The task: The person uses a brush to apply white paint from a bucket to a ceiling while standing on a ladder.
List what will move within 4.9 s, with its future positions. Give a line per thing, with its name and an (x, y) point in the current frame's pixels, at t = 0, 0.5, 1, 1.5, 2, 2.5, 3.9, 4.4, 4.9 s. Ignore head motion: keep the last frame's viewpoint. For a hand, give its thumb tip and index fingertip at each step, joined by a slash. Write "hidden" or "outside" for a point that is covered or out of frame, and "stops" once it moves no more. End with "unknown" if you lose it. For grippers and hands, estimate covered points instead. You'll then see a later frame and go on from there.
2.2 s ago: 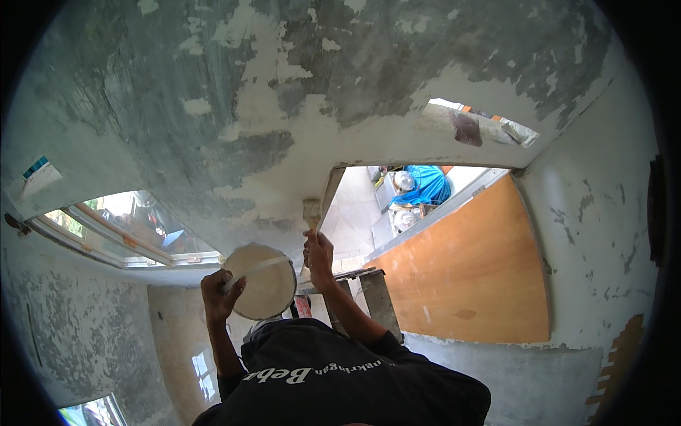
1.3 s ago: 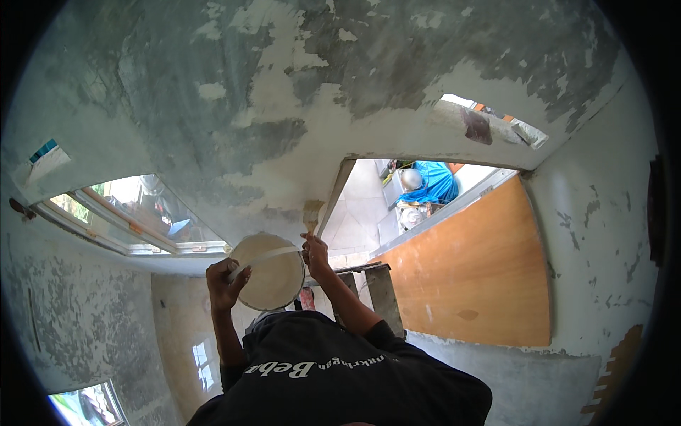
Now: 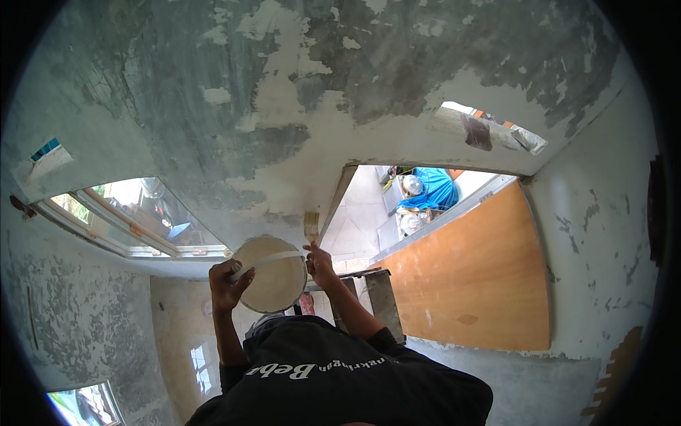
white paint bucket: (270, 275) (269, 275) (273, 271) (267, 271) (267, 274) (272, 271) (284, 267) (284, 271) (289, 268)
wooden-handled paintbrush: (312, 229) (318, 221) (334, 185) (311, 230) (321, 239) (338, 200) (345, 146) (321, 210) (346, 260)
left hand: (251, 270)/(244, 280) (251, 267)/(241, 277) (255, 266)/(246, 276) (252, 267)/(242, 276) (251, 268)/(242, 277) (258, 265)/(248, 274) (265, 257)/(256, 270) (265, 263)/(256, 273) (274, 255)/(267, 266)
right hand: (313, 241)/(303, 247) (321, 229)/(311, 234) (337, 213)/(322, 215) (312, 240)/(303, 245) (321, 241)/(314, 246) (345, 219)/(332, 223) (357, 176)/(337, 176) (327, 228)/(316, 230) (368, 274)/(367, 272)

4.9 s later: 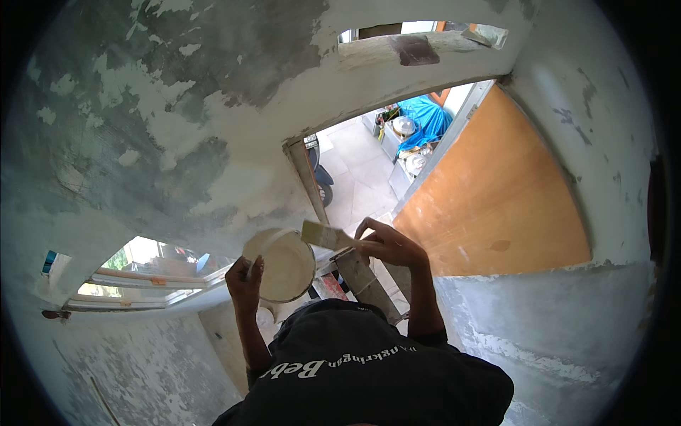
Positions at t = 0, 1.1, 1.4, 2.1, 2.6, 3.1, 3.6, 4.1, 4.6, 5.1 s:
white paint bucket: (280, 266) (302, 259) (307, 270) (301, 254) (304, 251) (300, 249) (287, 254) (284, 263) (297, 265) (304, 260)
left hand: (261, 259)/(259, 272) (295, 254)/(287, 265) (303, 258)/(293, 266) (283, 242)/(281, 258) (283, 238)/(281, 259) (273, 235)/(273, 257) (244, 238)/(245, 260) (237, 249)/(232, 268) (268, 250)/(257, 261) (273, 256)/(263, 259)
right hand: (357, 244)/(358, 242) (312, 262)/(312, 260) (313, 273)/(313, 273) (305, 259)/(306, 260) (298, 264)/(300, 262) (303, 258)/(304, 257) (301, 262)/(301, 260) (298, 268)/(299, 267) (312, 269)/(311, 267) (317, 262)/(316, 261)

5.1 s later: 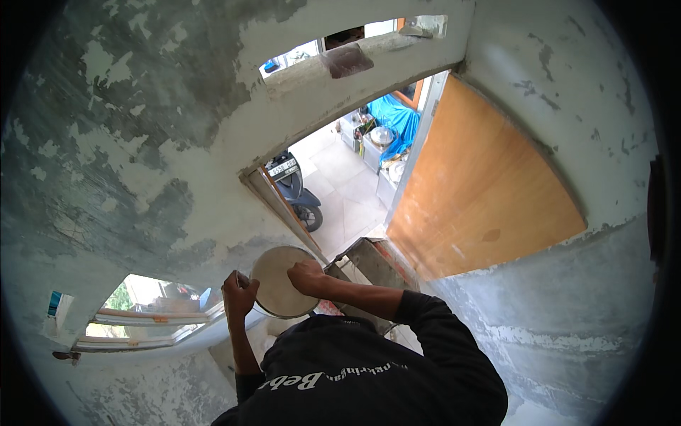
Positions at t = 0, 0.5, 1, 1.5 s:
white paint bucket: (284, 282) (282, 283) (278, 279) (270, 271)
left hand: (254, 282)/(245, 285) (253, 281)/(243, 286) (248, 281)/(239, 287) (238, 274)/(229, 280)
right hand: (299, 282)/(299, 282) (293, 283)/(293, 282) (292, 285)/(291, 282) (278, 286)/(283, 280)

